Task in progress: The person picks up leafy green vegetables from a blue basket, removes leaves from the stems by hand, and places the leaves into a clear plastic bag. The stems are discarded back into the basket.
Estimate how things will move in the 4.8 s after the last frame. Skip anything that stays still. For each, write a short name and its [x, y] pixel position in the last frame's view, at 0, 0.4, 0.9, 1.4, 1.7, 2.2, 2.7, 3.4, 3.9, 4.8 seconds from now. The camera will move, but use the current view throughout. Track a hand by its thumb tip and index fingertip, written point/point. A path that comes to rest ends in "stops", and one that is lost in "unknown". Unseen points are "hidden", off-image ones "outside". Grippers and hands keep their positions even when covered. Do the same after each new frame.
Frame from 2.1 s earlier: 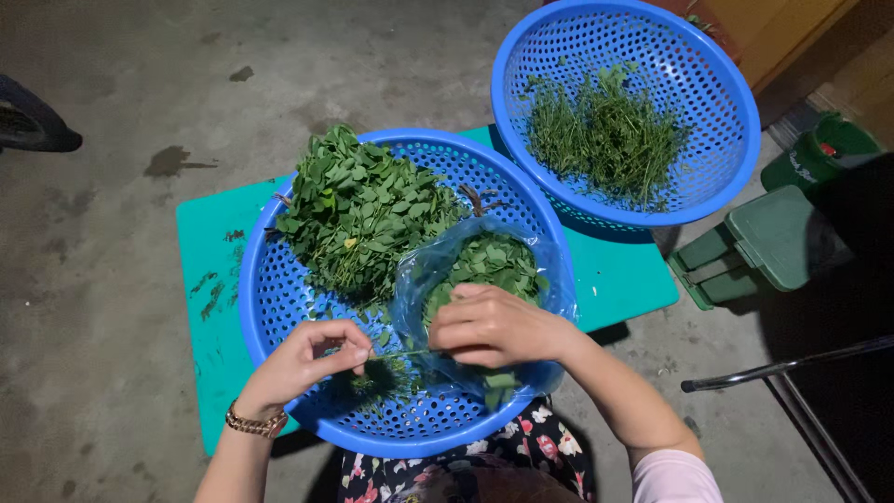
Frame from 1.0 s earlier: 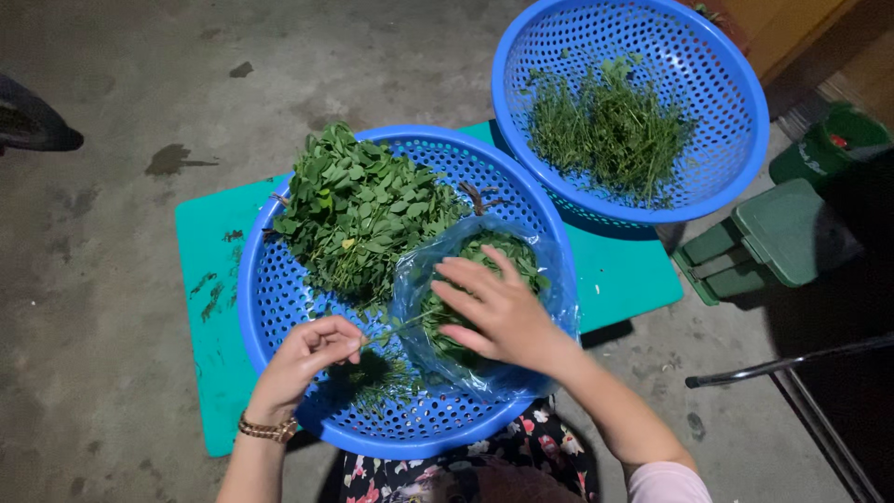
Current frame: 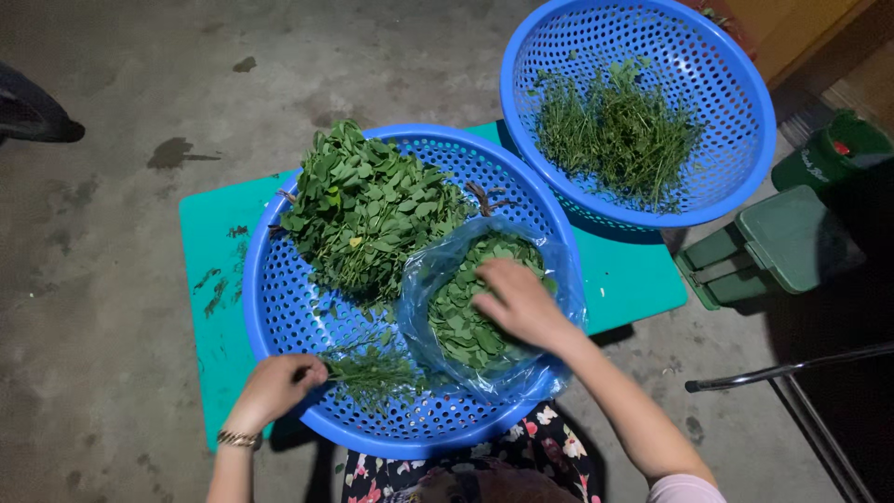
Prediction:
leafy green sprig: hidden hidden hidden hidden hidden hidden hidden hidden [368, 230] [361, 197]
left hand: [321, 375]/[320, 374] [328, 376]/[335, 371] [408, 282]/[397, 249] [414, 276]/[409, 250] [335, 287]/[330, 275] [345, 260]/[340, 253] [341, 240]/[342, 236] [329, 287]/[331, 269] [342, 263]/[338, 263] [331, 266]/[332, 262]
right hand: [479, 299]/[483, 271] [464, 304]/[464, 272] [475, 300]/[471, 266] [494, 278]/[494, 263] [486, 288]/[483, 268] [485, 290]/[481, 286] [488, 294]/[485, 287] [505, 297]/[492, 280] [495, 301]/[482, 293] [486, 293]/[482, 278]

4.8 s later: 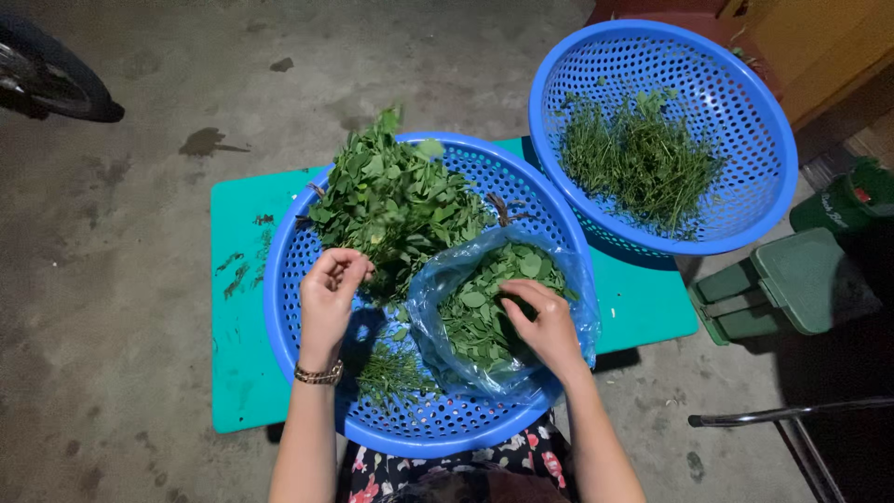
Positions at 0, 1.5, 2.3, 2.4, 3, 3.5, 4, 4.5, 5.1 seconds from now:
leafy green sprig: [398, 196] [496, 265] [465, 270] [461, 264] [515, 273] [478, 268] [462, 282] [462, 297] [433, 349]
left hand: [362, 259]/[364, 255] [407, 280]/[410, 276] [375, 280]/[387, 269] [373, 273]/[377, 269] [447, 285]/[444, 282] [399, 273]/[397, 269] [381, 306]/[381, 306] [389, 316]/[387, 319] [378, 353]/[373, 351]
right hand: [508, 301]/[505, 287] [482, 270]/[466, 260] [506, 294]/[513, 314] [528, 278]/[528, 298] [479, 284]/[464, 278] [513, 284]/[513, 299] [524, 281]/[522, 275] [539, 292]/[538, 279] [495, 353]/[508, 349]

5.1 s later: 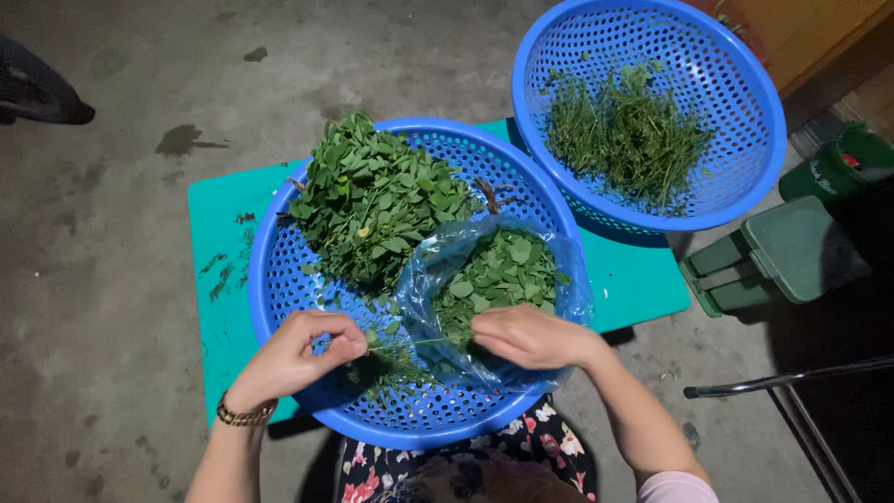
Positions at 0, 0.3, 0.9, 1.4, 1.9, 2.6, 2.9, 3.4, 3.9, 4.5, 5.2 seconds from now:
leafy green sprig: [419, 341] [366, 364] [386, 370] hidden hidden hidden hidden hidden hidden hidden hidden
small green sprig: hidden hidden hidden [396, 313] [399, 309] [360, 309] [361, 313] [342, 318] hidden hidden hidden
left hand: [362, 349]/[358, 347] [306, 372]/[307, 369] [390, 326]/[396, 310] [391, 301]/[389, 300] [397, 305]/[396, 303] [337, 316]/[342, 306] [336, 321]/[340, 307] [298, 334]/[297, 324] [457, 315]/[484, 288] [332, 275]/[324, 265] [364, 265]/[353, 262]
right hand: [481, 340]/[495, 336] [542, 273]/[546, 276] [496, 284]/[495, 276] [503, 296]/[501, 291] [501, 297]/[501, 292] [491, 301]/[488, 294] [478, 308]/[462, 279] [488, 298]/[489, 288] [526, 287]/[525, 278] [496, 297]/[494, 284] [496, 301]/[494, 294]

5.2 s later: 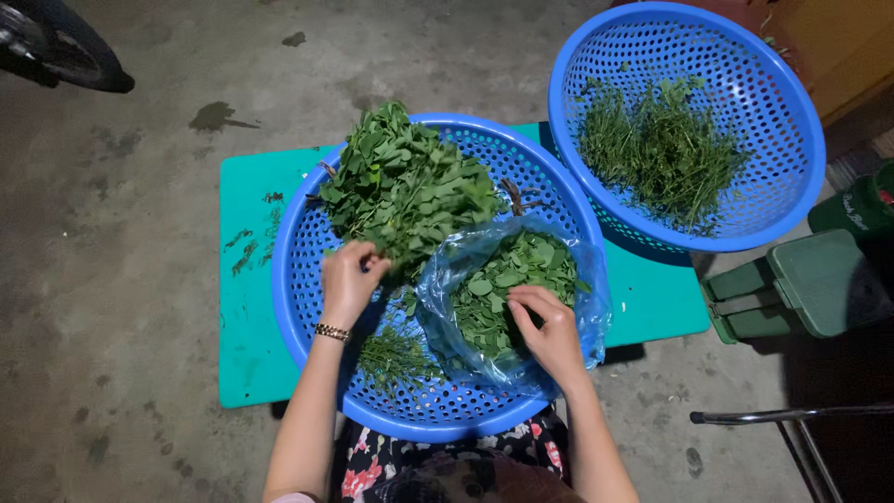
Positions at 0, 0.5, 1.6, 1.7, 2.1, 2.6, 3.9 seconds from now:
leafy green sprig: [426, 224] [393, 172] [459, 296] [417, 259] [462, 312] [456, 329] [395, 361]
left hand: [385, 259]/[375, 255] [365, 225]/[359, 219] [397, 299]/[393, 293] [369, 295]/[366, 288] [398, 334]/[398, 331] [421, 330]/[420, 333] [386, 231]/[372, 231]
right hand: [513, 307]/[512, 300] [512, 306]/[511, 302] [492, 313]/[493, 309] [528, 301]/[528, 299] [529, 278]/[525, 269] [457, 337]/[458, 324] [520, 294]/[520, 280]

